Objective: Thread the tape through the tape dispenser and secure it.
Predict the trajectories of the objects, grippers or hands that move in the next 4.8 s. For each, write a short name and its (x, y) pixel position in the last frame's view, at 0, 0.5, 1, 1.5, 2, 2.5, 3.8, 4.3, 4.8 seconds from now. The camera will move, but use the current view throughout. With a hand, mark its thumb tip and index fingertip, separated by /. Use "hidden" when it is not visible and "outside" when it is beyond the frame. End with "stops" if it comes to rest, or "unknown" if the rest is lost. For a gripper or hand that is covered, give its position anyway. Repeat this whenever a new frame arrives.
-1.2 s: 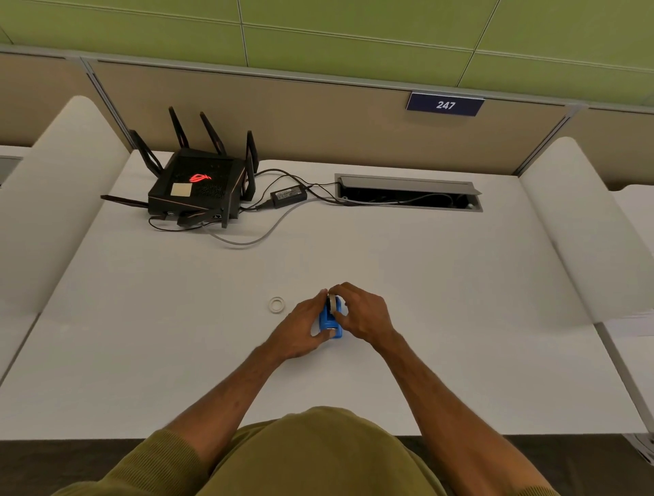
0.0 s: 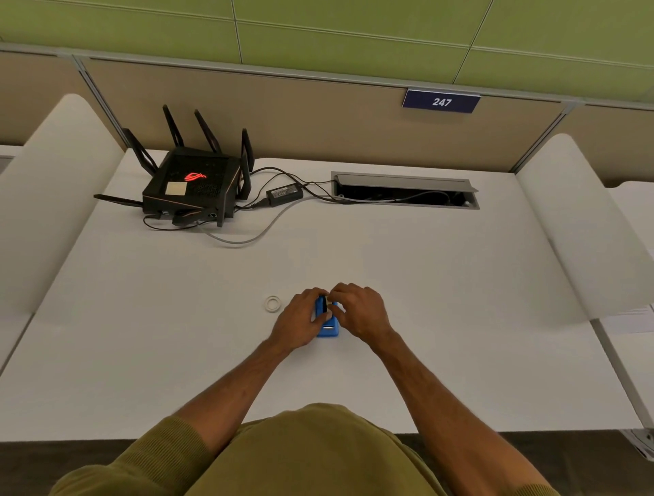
left hand: (331, 311)/(324, 295) (331, 312)/(325, 294) (332, 311)/(324, 297) (331, 310)/(324, 295) (333, 310)/(322, 300) (333, 311)/(324, 296) (330, 316)/(329, 295) (331, 314)/(330, 299) (317, 333)/(320, 293)
right hand: (334, 304)/(333, 304) (335, 313)/(335, 309) (338, 313)/(335, 304) (332, 307)/(334, 300) (340, 310)/(338, 307) (332, 305)/(332, 299) (344, 294)/(343, 302) (326, 299)/(326, 317) (330, 316)/(326, 318)

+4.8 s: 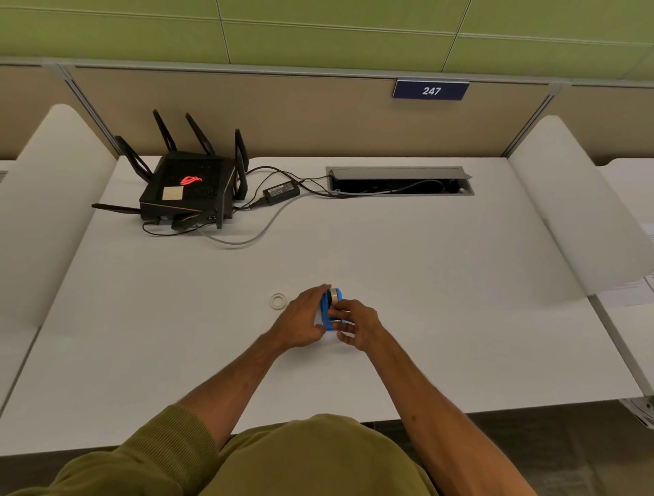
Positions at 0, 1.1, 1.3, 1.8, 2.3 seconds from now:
right hand: (336, 308)/(332, 311) (338, 327)/(334, 328) (337, 330)/(333, 330) (337, 327)/(334, 332) (336, 323)/(340, 335)

